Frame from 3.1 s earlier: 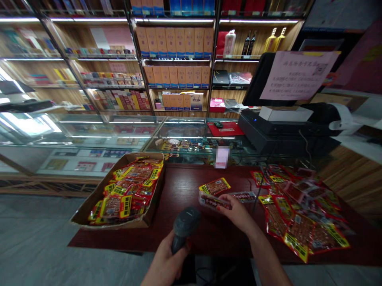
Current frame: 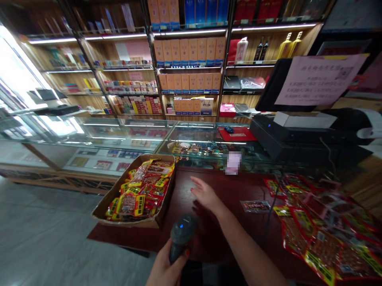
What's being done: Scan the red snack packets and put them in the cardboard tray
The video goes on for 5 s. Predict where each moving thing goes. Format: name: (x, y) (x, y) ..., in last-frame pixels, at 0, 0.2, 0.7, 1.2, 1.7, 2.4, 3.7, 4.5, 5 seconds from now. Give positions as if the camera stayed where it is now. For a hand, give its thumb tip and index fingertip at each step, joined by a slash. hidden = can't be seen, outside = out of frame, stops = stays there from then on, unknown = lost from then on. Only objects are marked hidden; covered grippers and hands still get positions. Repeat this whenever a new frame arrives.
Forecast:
handheld barcode scanner: (183, 232) (188, 230) (197, 231) (197, 228) (205, 234) (182, 230) (201, 232) (201, 235) (204, 235)
clear narrow snack packet: (255, 207) (254, 206) (225, 206) (222, 211) (220, 209) (176, 171) (160, 164) (160, 164) hidden
small red snack packet: hidden hidden hidden hidden hidden hidden (235, 202) (231, 198) (220, 202)
long yellow-edged snack packet: (289, 230) (289, 230) (289, 230) (289, 230) (289, 230) (289, 230) (248, 222) stops
left hand: (192, 250)/(188, 251) (197, 246)/(194, 245) (207, 249)/(203, 244) (206, 246)/(200, 244) (211, 257)/(207, 253) (191, 247)/(188, 248) (212, 253)/(206, 252) (211, 255)/(204, 252) (212, 259)/(207, 257)
right hand: (192, 190)/(191, 177) (246, 209)/(240, 193) (233, 215)/(230, 204) (234, 218)/(232, 213) (227, 217)/(226, 208) (185, 180)/(189, 174) (218, 207)/(221, 195) (237, 205)/(234, 194) (226, 211)/(227, 196)

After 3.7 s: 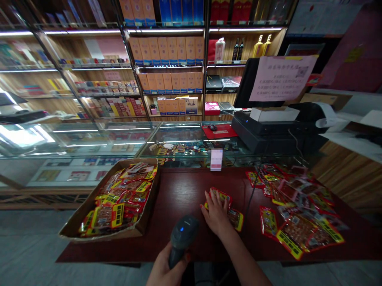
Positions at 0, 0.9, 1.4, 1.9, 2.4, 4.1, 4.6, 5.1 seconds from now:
handheld barcode scanner: (184, 234) (184, 236) (186, 236) (180, 238) (182, 235) hidden (180, 235) (154, 235)
small red snack packet: (220, 198) (216, 194) (205, 200) (195, 202) (192, 203) (128, 185) stops
long yellow-edged snack packet: (230, 215) (229, 217) (229, 217) (229, 217) (229, 217) (213, 195) (210, 196) (139, 187)
left hand: (194, 253)/(189, 252) (192, 255)/(188, 253) (193, 259)/(189, 257) (189, 260)/(184, 258) (187, 255)/(185, 254) unknown
right hand: (204, 205)/(206, 192) (221, 200)/(218, 190) (210, 208)/(211, 193) (201, 210)/(200, 196) (196, 212)/(196, 198) (212, 202)/(214, 201) (209, 204)/(210, 205) (152, 184)/(156, 180)

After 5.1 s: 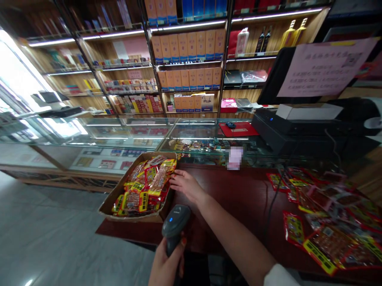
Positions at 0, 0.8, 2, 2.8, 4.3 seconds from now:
handheld barcode scanner: (175, 222) (201, 220) (206, 230) (184, 228) (201, 227)
long yellow-edged snack packet: (162, 177) (154, 182) (154, 182) (154, 182) hidden
small red snack packet: (294, 228) (248, 203) (230, 194) hidden hidden
large red and yellow snack packet: (325, 247) (325, 247) (325, 247) (325, 247) (244, 198)
left hand: (184, 236)/(182, 238) (212, 236)/(207, 238) (212, 251)/(208, 248) (195, 242)/(191, 245) (212, 244)/(205, 247)
right hand: (173, 175)/(175, 172) (235, 208)/(243, 198) (230, 195)/(229, 194) (186, 176)/(186, 168) (241, 201)/(249, 188)

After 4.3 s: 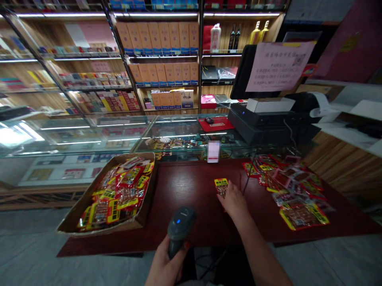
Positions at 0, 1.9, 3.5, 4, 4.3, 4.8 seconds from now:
large red and yellow snack packet: (223, 190) (208, 187) (114, 162) stops
right hand: (221, 193)/(228, 180) (213, 189)/(211, 187) (266, 181)/(286, 177) (260, 181)/(267, 174) (260, 179)/(259, 174) (246, 189)/(241, 186)

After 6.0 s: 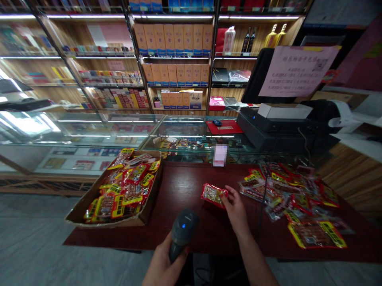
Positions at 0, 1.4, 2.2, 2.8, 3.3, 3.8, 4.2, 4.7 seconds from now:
handheld barcode scanner: (184, 229) hidden (190, 235) (187, 234) (187, 235) (180, 231) (183, 231) (169, 234)
small red snack packet: (214, 195) (173, 180) (111, 207) stops
clear narrow snack packet: (252, 187) (252, 187) (237, 187) (219, 191) (217, 192) (212, 197) (209, 201) (154, 179)
right hand: (223, 194)/(224, 188) (180, 172)/(180, 165) (224, 192)/(230, 189) (222, 198)/(223, 192) (219, 195)/(212, 192) (217, 195)/(204, 197) (214, 197)/(202, 207) (158, 175)/(149, 184)

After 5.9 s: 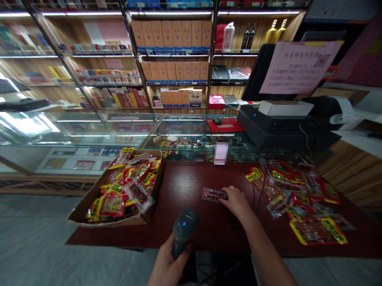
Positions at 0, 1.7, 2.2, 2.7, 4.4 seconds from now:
handheld barcode scanner: (185, 227) (182, 231) (167, 232) (188, 226) (206, 232)
clear narrow snack packet: (215, 195) (195, 189) (133, 175) stops
red and yellow snack packet: (255, 176) (255, 176) (255, 176) (255, 177) (223, 184)
left hand: (193, 243)/(191, 242) (185, 255)/(190, 241) (176, 246)/(175, 245) (197, 242)/(194, 241) (214, 249)/(208, 233)
right hand: (222, 198)/(221, 191) (199, 198)/(198, 185) (146, 183)/(147, 168) (236, 183)/(247, 179) (227, 187)/(222, 184)

